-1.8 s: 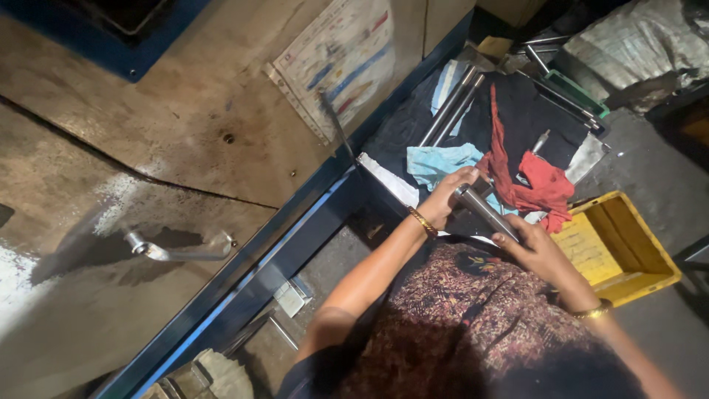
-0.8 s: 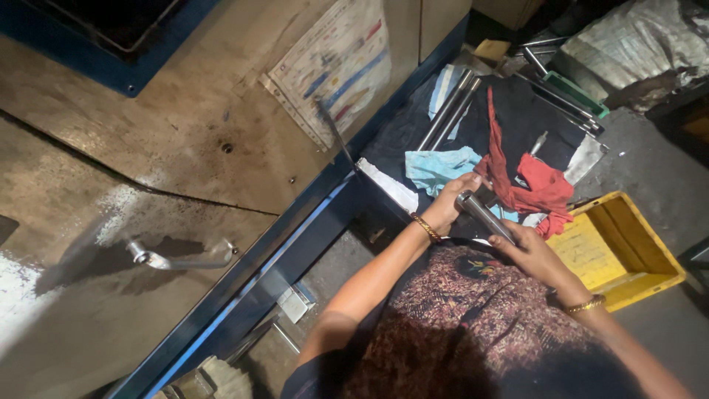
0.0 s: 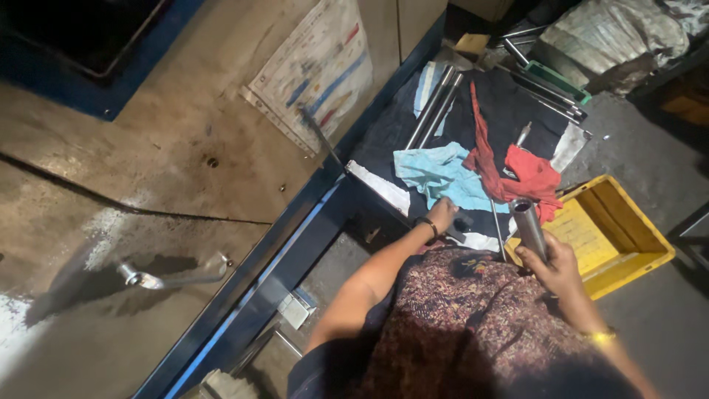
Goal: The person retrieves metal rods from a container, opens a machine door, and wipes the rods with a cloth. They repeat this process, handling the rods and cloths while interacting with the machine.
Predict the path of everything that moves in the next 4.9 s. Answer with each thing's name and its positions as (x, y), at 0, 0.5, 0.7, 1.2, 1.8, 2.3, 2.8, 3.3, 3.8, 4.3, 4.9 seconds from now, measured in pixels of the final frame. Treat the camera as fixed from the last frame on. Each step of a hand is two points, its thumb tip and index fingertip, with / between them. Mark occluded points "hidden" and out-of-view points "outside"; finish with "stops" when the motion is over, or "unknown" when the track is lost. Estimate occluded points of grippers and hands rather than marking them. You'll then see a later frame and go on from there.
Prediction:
shiny steel tube: (530, 233) (492, 230) (449, 232) (309, 333) outside outside outside outside outside stops
sliding machine door with grid window: (83, 288) (83, 288) (83, 288) (83, 288) (83, 288) (83, 288) (83, 288) (83, 288) (83, 288) (83, 288) outside
left hand: (463, 203)/(455, 202) (440, 237)/(440, 228) (422, 251)/(419, 240) (370, 301)/(366, 289) outside outside outside outside outside outside (134, 291)/(117, 285)
right hand: (519, 250)/(523, 238) (487, 252)/(487, 245) (443, 256)/(441, 244) (302, 383)/(299, 363) outside (285, 368)/(277, 355) (282, 371)/(275, 356) (286, 376)/(277, 361) (282, 380)/(277, 363) (277, 382)/(280, 360) (282, 278)/(274, 259)

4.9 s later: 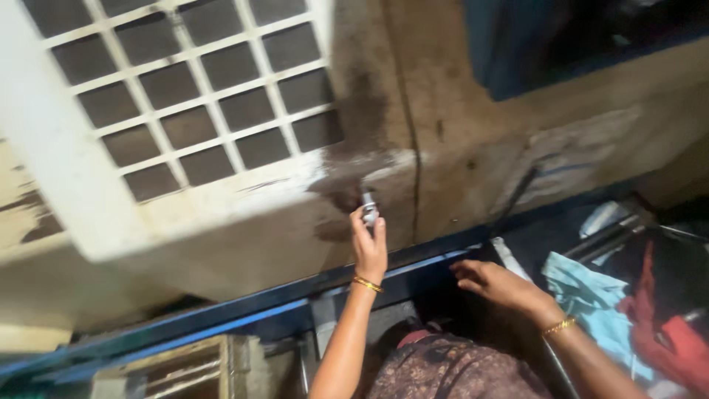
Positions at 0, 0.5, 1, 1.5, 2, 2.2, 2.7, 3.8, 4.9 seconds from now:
sliding machine door with grid window: (222, 161) (238, 140) (231, 155) (237, 152) (240, 152) (243, 150) (240, 149) (241, 161) (241, 165)
left hand: (379, 219)/(368, 210) (382, 209)/(374, 212) (379, 210)/(374, 215) (380, 212)/(375, 216) (376, 209)/(373, 212) (375, 209)/(373, 213) (377, 206)/(374, 209) (386, 212)/(382, 218) (386, 215)/(383, 219)
right hand: (461, 285)/(454, 268) (467, 211)/(458, 195) (412, 162)/(416, 125) (401, 128)/(428, 62) (401, 123)/(424, 61) (401, 122)/(426, 60) (402, 120)/(423, 65) (404, 123)/(418, 78) (405, 120)/(417, 82)

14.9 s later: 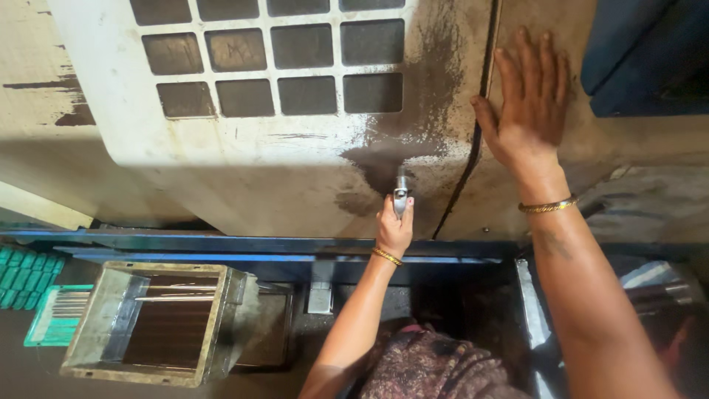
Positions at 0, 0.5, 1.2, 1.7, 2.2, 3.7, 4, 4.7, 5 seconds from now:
sliding machine door with grid window: (273, 100) (239, 102) (191, 121) (121, 142) (69, 148) (65, 134) (72, 114) (91, 122) (87, 119)
shiny steel tube: hidden hidden hidden hidden (306, 133) (306, 133) (306, 133) (368, 71) (358, 62)
left hand: (412, 199)/(405, 200) (378, 199)/(372, 201) (327, 205)/(323, 206) (264, 206)/(256, 202) (219, 218)/(211, 216) (228, 216)/(220, 216) (236, 214)/(223, 212) (233, 216)/(235, 222) (228, 216)/(231, 221)
right hand: (473, 97)/(503, 56) (480, 99)/(509, 56) (507, 124)/(520, 85) unknown

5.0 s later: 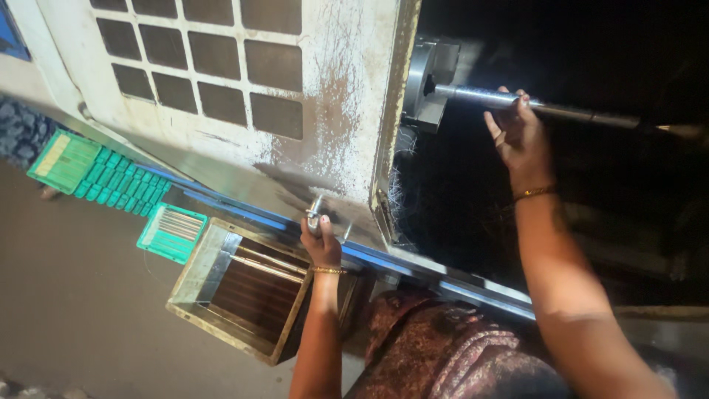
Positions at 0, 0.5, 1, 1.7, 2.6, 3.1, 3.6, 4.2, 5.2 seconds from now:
sliding machine door with grid window: (225, 109) (221, 116) (217, 115) (241, 140) (333, 189) (368, 212) (372, 227) stops
shiny steel tube: (535, 106) (528, 115) (506, 225) (537, 375) outside outside outside outside outside
left hand: (324, 218)/(324, 222) (321, 222)/(321, 226) (321, 220)/(320, 222) (331, 220)/(323, 213) (319, 214)/(296, 207) (344, 230)/(319, 225) (481, 358)/(483, 344) (492, 387)/(486, 393) (448, 383)/(448, 396)
right hand: (522, 98)/(519, 96) (534, 103)/(518, 105) (519, 201)/(501, 206) (524, 364)/(519, 349) outside outside outside outside outside

